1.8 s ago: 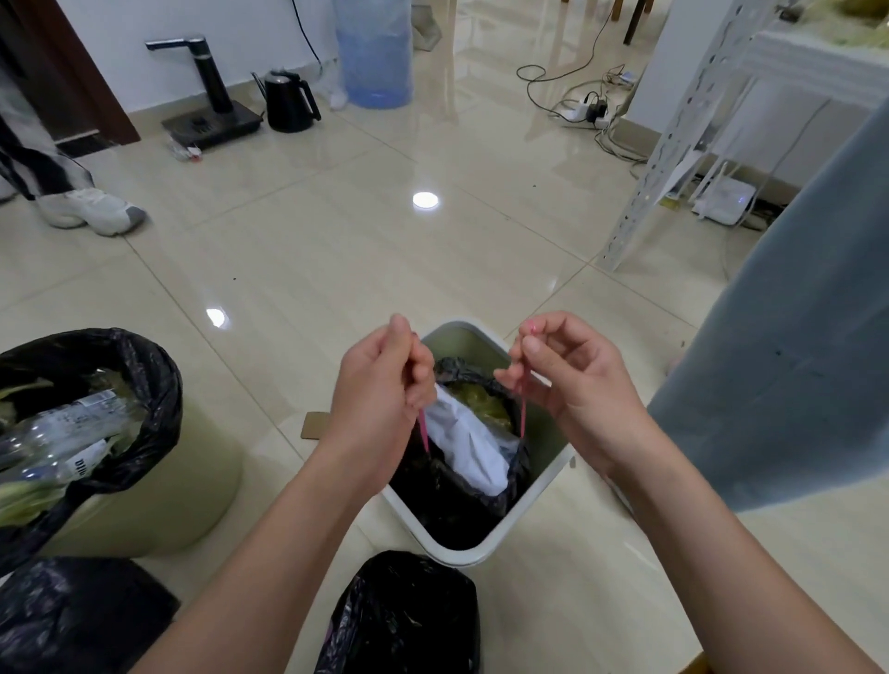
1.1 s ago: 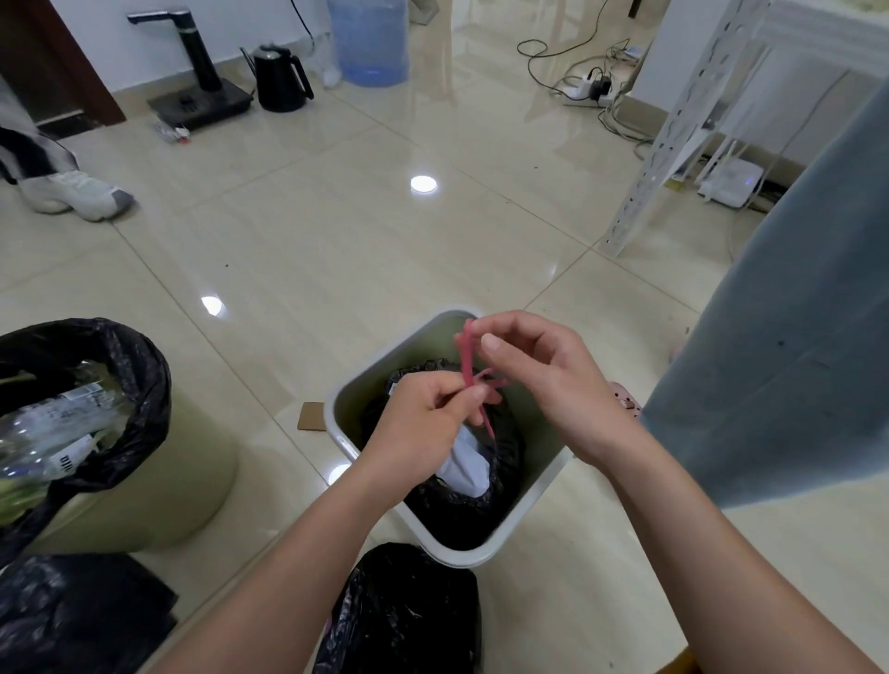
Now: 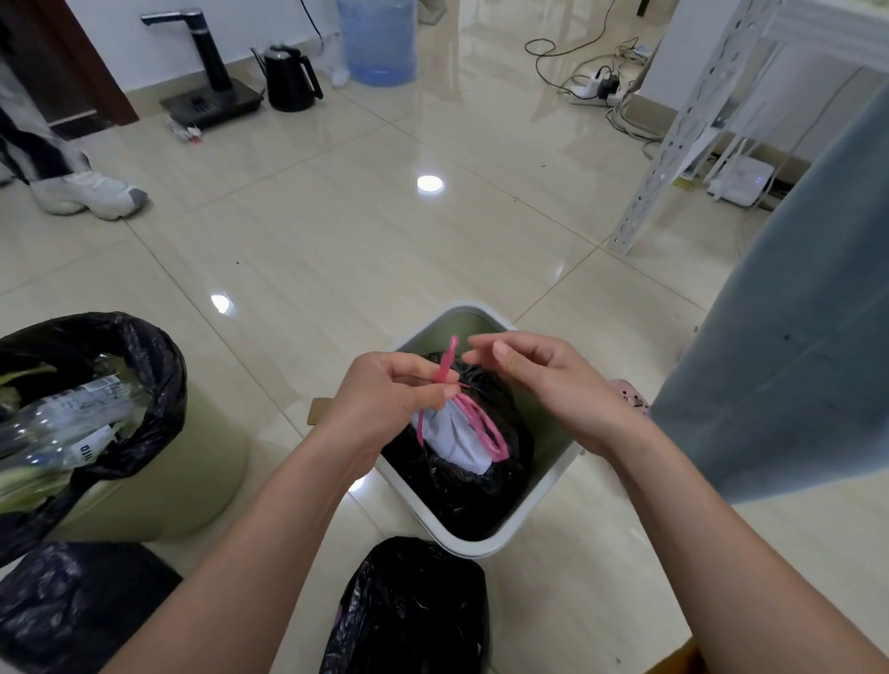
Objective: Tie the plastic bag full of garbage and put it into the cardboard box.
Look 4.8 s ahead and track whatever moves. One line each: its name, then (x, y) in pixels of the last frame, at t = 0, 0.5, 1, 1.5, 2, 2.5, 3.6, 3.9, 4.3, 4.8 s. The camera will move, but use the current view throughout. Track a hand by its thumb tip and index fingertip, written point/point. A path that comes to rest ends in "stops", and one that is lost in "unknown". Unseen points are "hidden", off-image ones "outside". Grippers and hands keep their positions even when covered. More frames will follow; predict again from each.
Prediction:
left hand: (459, 392)/(457, 380) (449, 383)/(451, 376) (449, 369)/(449, 362) (397, 370)/(403, 388) (422, 333)/(439, 363) (394, 353)/(391, 368) (448, 366)/(448, 367) (488, 395)/(489, 391) (464, 368)/(467, 384) (472, 376)/(470, 377)
right hand: (491, 347)/(467, 347) (471, 358)/(448, 383) (475, 350)/(466, 333) (525, 353)/(524, 349) (498, 334)/(506, 375) (527, 331)/(533, 356) (531, 315)/(526, 346) (510, 308)/(502, 349) (473, 379)/(465, 359) (459, 402)/(485, 390)

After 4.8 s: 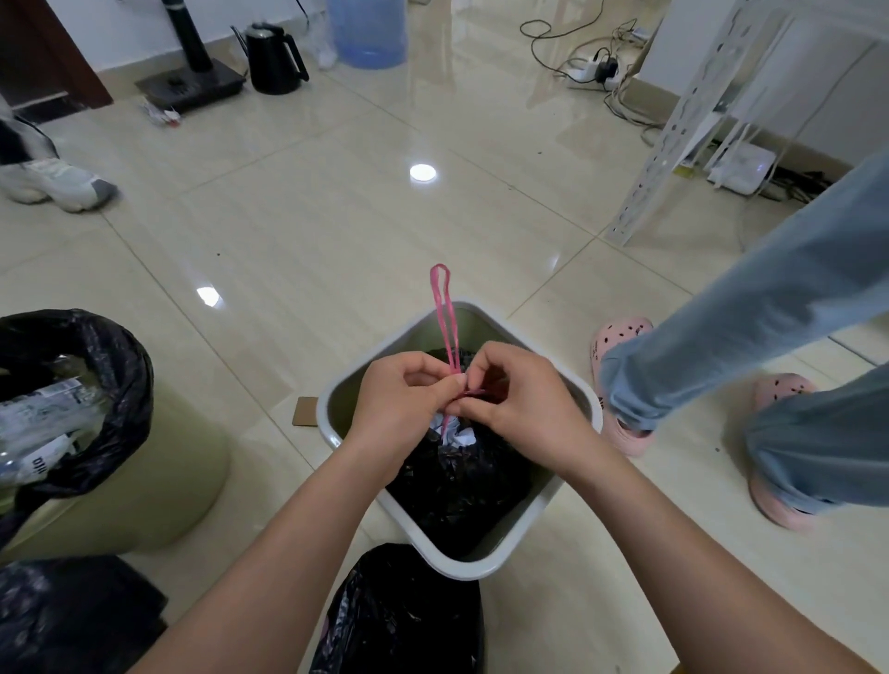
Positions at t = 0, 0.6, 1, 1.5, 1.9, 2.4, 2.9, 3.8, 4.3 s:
full black garbage bag with pink drawstring: (458, 461) (455, 462) (453, 463) (460, 463) (460, 460) (456, 452) (453, 449) (457, 432) (459, 368)
left hand: (464, 377)/(462, 379) (450, 394)/(452, 373) (440, 394)/(443, 374) (439, 396)/(452, 398) (457, 406)/(453, 412) (416, 417)/(409, 432) (406, 443)/(409, 368) (399, 382)/(403, 385) (378, 323)/(393, 313)
right hand: (450, 406)/(478, 393) (460, 389)/(450, 385) (467, 394)/(456, 379) (460, 403)/(472, 391) (460, 398)/(481, 386) (527, 388)/(518, 384) (511, 385)/(511, 373) (502, 415)/(511, 413) (523, 337)/(528, 326)

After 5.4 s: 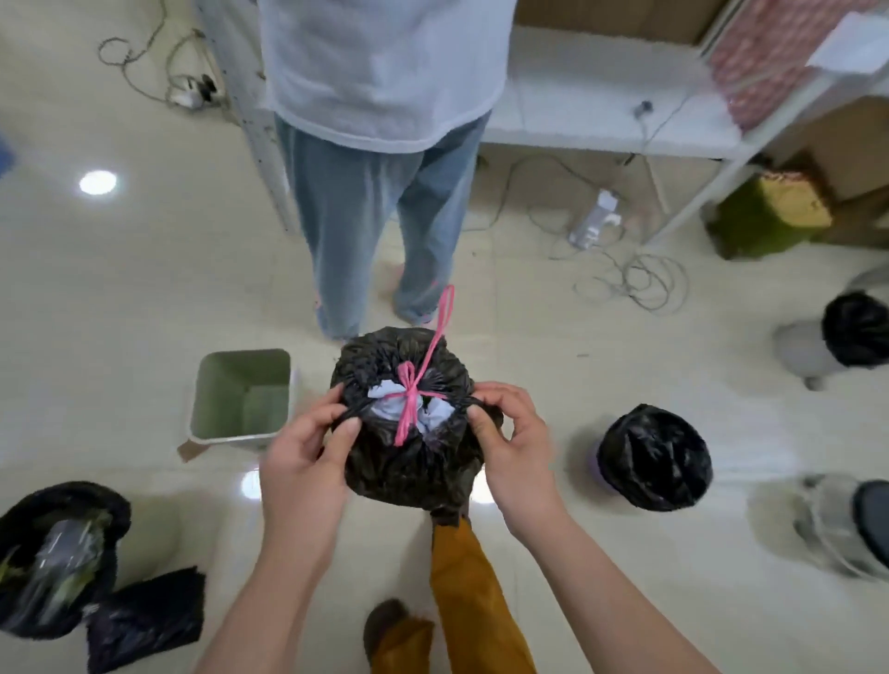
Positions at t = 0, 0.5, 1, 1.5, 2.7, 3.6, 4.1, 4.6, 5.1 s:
full black garbage bag with pink drawstring: (410, 421) outside outside outside outside outside outside outside outside
left hand: (350, 421)/(354, 412) outside outside outside outside outside outside outside outside
right hand: (466, 411)/(460, 405) outside outside outside outside outside outside outside outside

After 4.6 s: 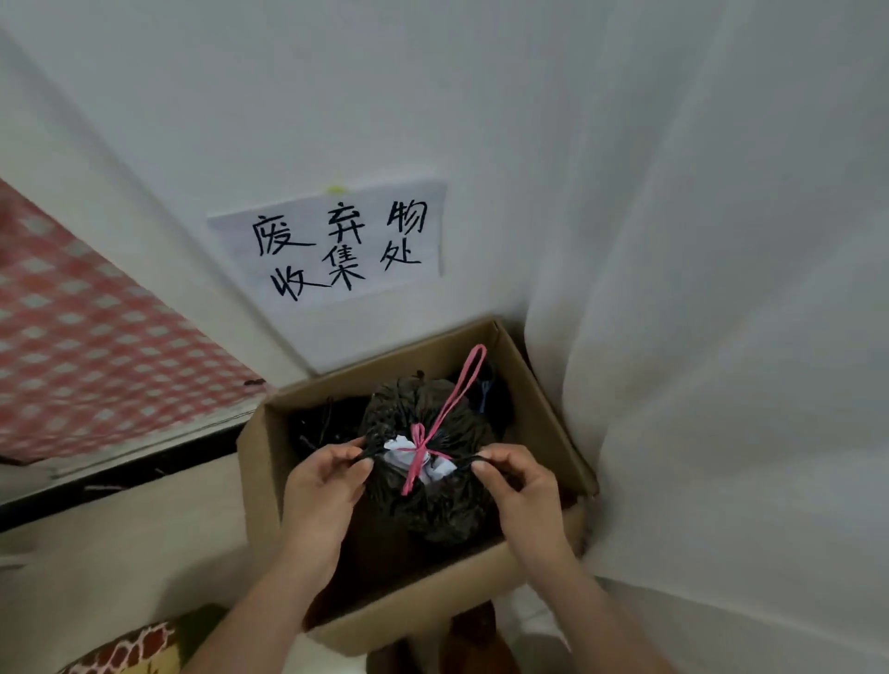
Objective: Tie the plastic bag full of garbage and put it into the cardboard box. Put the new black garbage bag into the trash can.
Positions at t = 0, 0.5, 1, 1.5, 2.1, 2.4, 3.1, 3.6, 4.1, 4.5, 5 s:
full black garbage bag with pink drawstring: (428, 459) (401, 422) (400, 417) (400, 419) (400, 419) (400, 419) hidden hidden hidden hidden hidden
left hand: (365, 463)/(365, 457) (371, 421)/(372, 418) (369, 411)/(373, 410) (359, 444)/(339, 410) (235, 623)/(171, 590) outside unknown
right hand: (471, 466)/(472, 463) (425, 414)/(424, 412) (423, 410)/(419, 407) (417, 409)/(426, 388) (302, 537)/(293, 485) outside unknown

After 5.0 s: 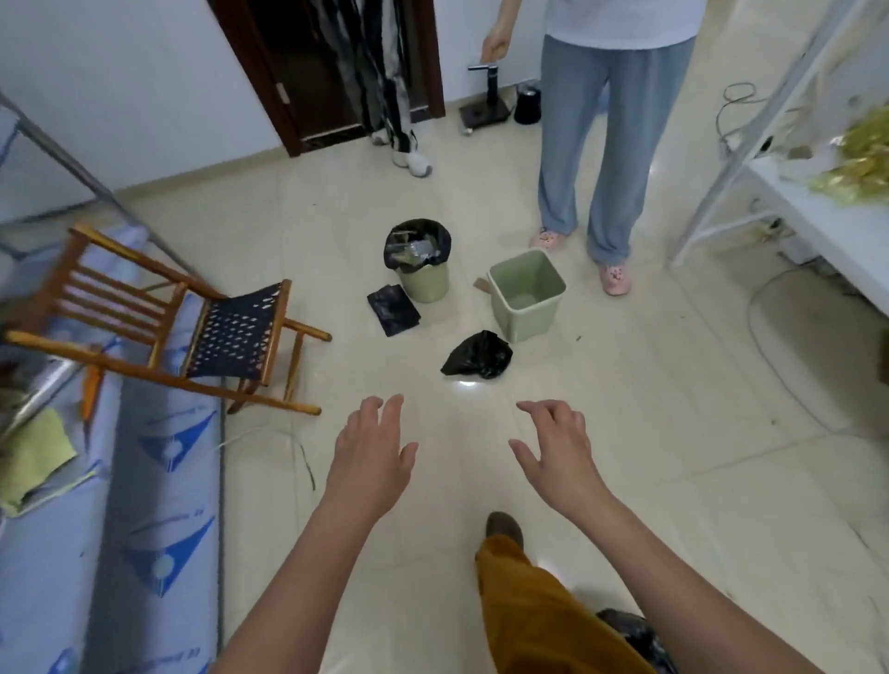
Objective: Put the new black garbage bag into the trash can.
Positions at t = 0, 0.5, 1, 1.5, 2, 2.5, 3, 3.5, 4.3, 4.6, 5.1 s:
new empty black garbage bag: (479, 356) (479, 356) (479, 356) (482, 357) (455, 321) (442, 318) (460, 315) (455, 304) (496, 272) (524, 267) (527, 290)
left hand: (413, 435)/(396, 388) (440, 285)/(440, 263) (464, 336)/(463, 325) (479, 350)/(472, 351) (439, 311)/(442, 314) (448, 298)/(444, 303) (456, 298)/(452, 300) (455, 274)/(448, 276) (479, 263)/(480, 250) (505, 263)/(509, 245) (497, 283)/(499, 266)
right hand: (516, 437)/(522, 401) (495, 299)/(505, 283) (485, 343)/(493, 335) (499, 359)/(502, 356) (476, 336)/(470, 329) (461, 316)/(463, 319) (471, 300)/(474, 309) (480, 290)/(479, 285) (541, 274)/(534, 266) (571, 272)/(566, 263) (558, 288)/(564, 283)

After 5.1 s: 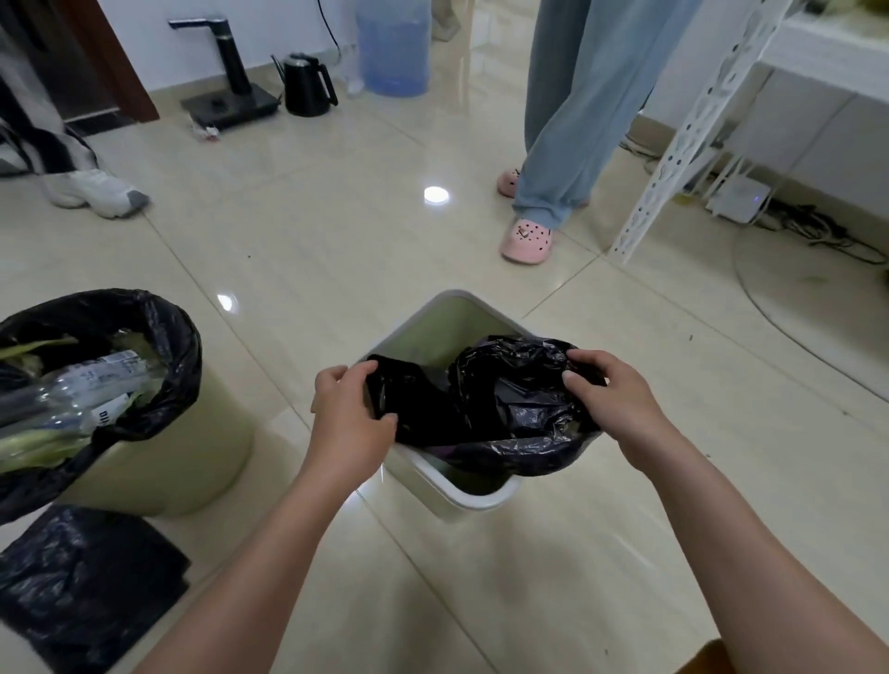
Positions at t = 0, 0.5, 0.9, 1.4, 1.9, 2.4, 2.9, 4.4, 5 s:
new empty black garbage bag: (483, 406) (435, 453) (421, 442) (436, 450) (438, 456) (438, 407) (440, 406) (423, 420) (418, 399)
square green trash can with white rim: (458, 403) (458, 403) (458, 403) (458, 403) (421, 465) (424, 463) (425, 464) (416, 475) (420, 443)
left hand: (389, 413)/(376, 359) (324, 452)/(317, 380) (332, 466)/(284, 372) (336, 405)/(302, 356) (378, 441)/(365, 380) (327, 354)/(341, 354) (355, 370)/(350, 366) (355, 439)/(313, 378) (380, 500)/(327, 383)
right hand: (563, 371)/(564, 351) (525, 451)/(535, 433) (547, 424)/(546, 394) (533, 394)/(536, 379) (521, 373)/(517, 367) (501, 360)/(508, 327) (469, 365)/(477, 329) (482, 472)/(496, 381) (484, 430)/(527, 351)

